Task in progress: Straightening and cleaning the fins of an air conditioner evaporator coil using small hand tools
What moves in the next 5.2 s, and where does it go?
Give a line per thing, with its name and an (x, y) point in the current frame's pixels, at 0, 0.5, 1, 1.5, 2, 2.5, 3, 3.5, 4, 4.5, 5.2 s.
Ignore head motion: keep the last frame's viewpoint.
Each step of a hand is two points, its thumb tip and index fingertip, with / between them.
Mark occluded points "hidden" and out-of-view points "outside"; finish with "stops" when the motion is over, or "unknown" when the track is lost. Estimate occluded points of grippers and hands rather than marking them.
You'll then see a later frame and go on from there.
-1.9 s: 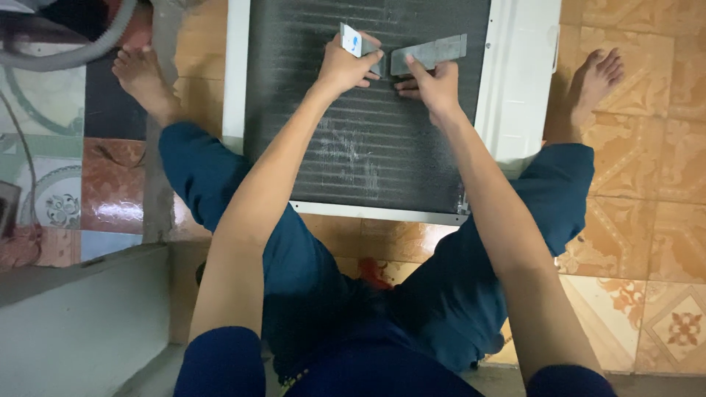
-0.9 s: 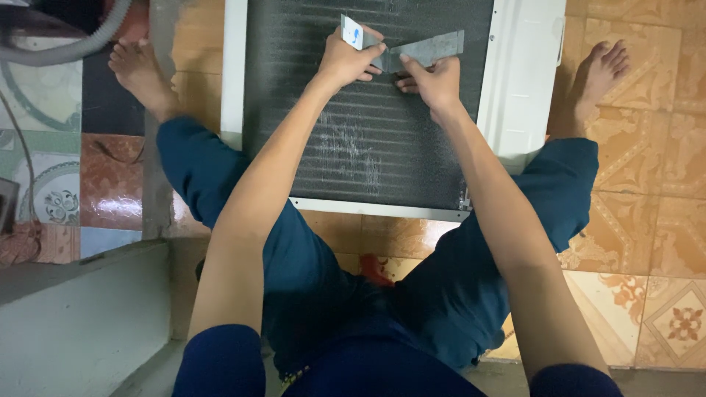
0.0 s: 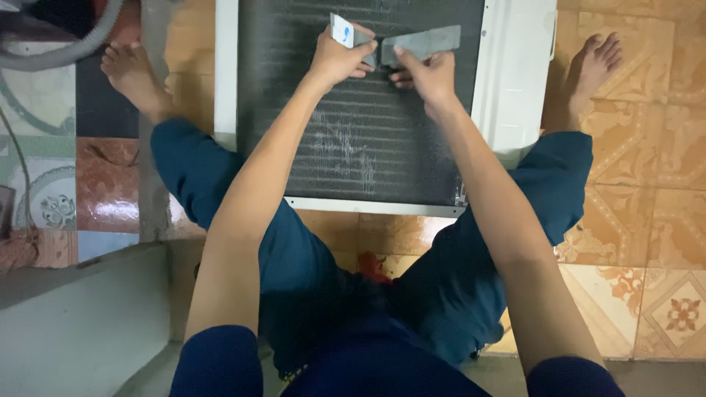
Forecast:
plain grey metal strip: (420, 44) (421, 49) (423, 48) (424, 46) (437, 45) (430, 54) (427, 53) (422, 52) stops
left hand: (374, 47)/(374, 36) (375, 50)/(373, 36) (371, 37)/(369, 31) (374, 26)/(376, 23) (367, 30)/(370, 27) (371, 38)/(371, 34) (371, 56)/(372, 38) stops
right hand: (399, 53)/(401, 61) (399, 58)/(399, 66) (400, 56)/(400, 62) (402, 50)/(402, 60) (420, 47)/(418, 55) (412, 57)/(412, 59) (408, 59)/(407, 62) (403, 58)/(402, 65) stops

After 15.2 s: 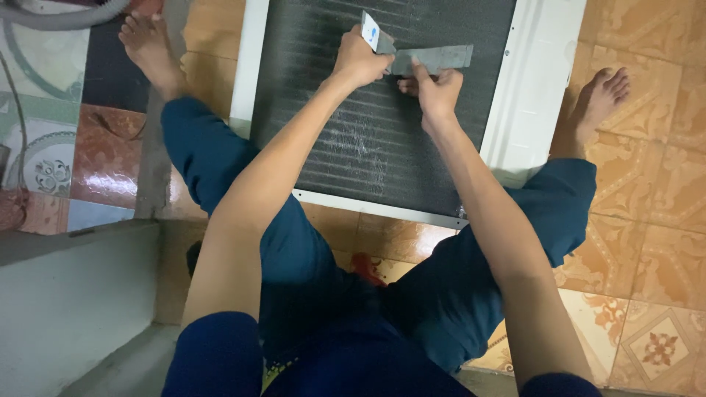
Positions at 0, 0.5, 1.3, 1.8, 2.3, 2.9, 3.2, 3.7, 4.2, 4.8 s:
bent metal strip with white and blue sticker: (378, 39) (377, 40) (374, 43) (383, 88) (376, 84) (366, 50) (371, 61) (372, 52) (372, 54) (376, 57)
plain grey metal strip: (434, 60) (434, 62) (432, 61) (422, 86) (419, 93) (479, 73) (469, 71) (457, 61) (447, 71) (441, 71)
left hand: (390, 56)/(385, 42) (386, 57)/(380, 42) (383, 62)/(379, 47) (372, 82)/(393, 45) (367, 88)/(377, 48) (384, 63)/(377, 68) (387, 74)/(380, 74) (390, 69)/(385, 74) stops
right hand: (416, 62)/(413, 72) (416, 65)/(416, 75) (416, 67)/(414, 80) (439, 94)/(435, 56) (430, 105)/(436, 61) (462, 71)/(455, 74) (453, 69)/(450, 73) (446, 65)/(433, 76) (435, 76)/(431, 86) (429, 78)/(422, 88)

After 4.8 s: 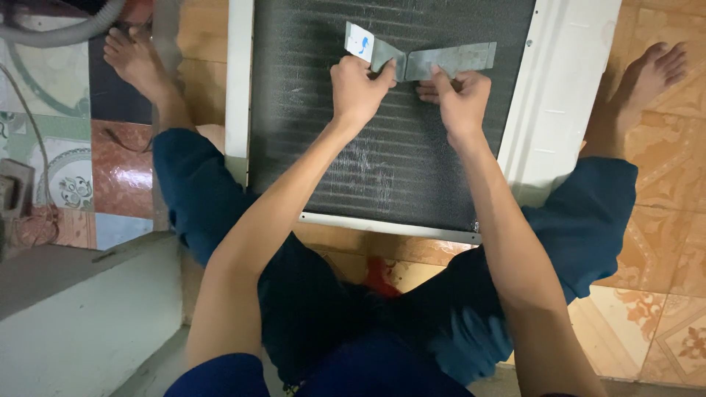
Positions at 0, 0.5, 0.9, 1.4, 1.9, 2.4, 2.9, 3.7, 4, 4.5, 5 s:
bent metal strip with white and blue sticker: (374, 50) (377, 51) (382, 50) (385, 52) (382, 54) (382, 53) (384, 53) (393, 62) (394, 61) (398, 63) (401, 62)
plain grey metal strip: (450, 61) (443, 58) (443, 57) (442, 58) (443, 65) (446, 70) (470, 68) (470, 70) (469, 70) stops
left hand: (391, 66)/(387, 71) (393, 69)/(390, 72) (394, 71)/(388, 60) (398, 65)/(388, 71) (396, 63)/(392, 63) (396, 63)/(392, 56) (400, 65)/(396, 65) (413, 70)/(410, 58) (414, 70)/(410, 61) (412, 72)/(411, 65) (415, 69)/(404, 76)
right hand: (436, 70)/(429, 80) (431, 73)/(431, 90) (426, 75)/(429, 91) (420, 74)/(430, 92) (423, 78)/(422, 84) (428, 78)/(423, 81) (452, 77)/(446, 79) (449, 77)/(446, 87) (449, 79)/(443, 88) (444, 80)/(439, 86) (440, 78)/(441, 99)

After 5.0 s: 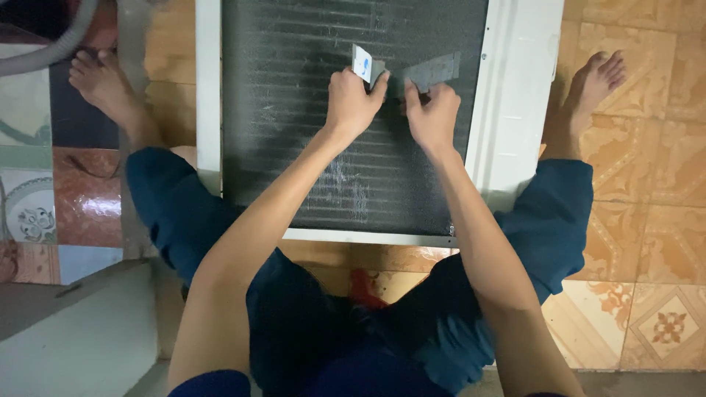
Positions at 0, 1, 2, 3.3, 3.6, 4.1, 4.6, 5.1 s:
bent metal strip with white and blue sticker: (371, 68) (365, 72) (364, 84) (366, 87) (364, 88) (366, 89) (372, 95) (373, 94)
plain grey metal strip: (431, 72) (435, 83) (427, 90) (421, 88) (424, 89) (438, 95) stops
left hand: (384, 75)/(375, 82) (380, 79)/(381, 76) (377, 91)/(375, 90) (378, 96)/(371, 98) (382, 92)/(368, 104) (377, 96)/(371, 97) (390, 102)/(386, 83) (388, 101)/(387, 87)
right hand: (409, 82)/(412, 102) (419, 92)/(415, 101) (411, 97)/(412, 113) (401, 102)/(408, 115) (401, 95)/(406, 125) (421, 103)/(419, 112) (427, 105)/(427, 110) (422, 106)/(420, 113)

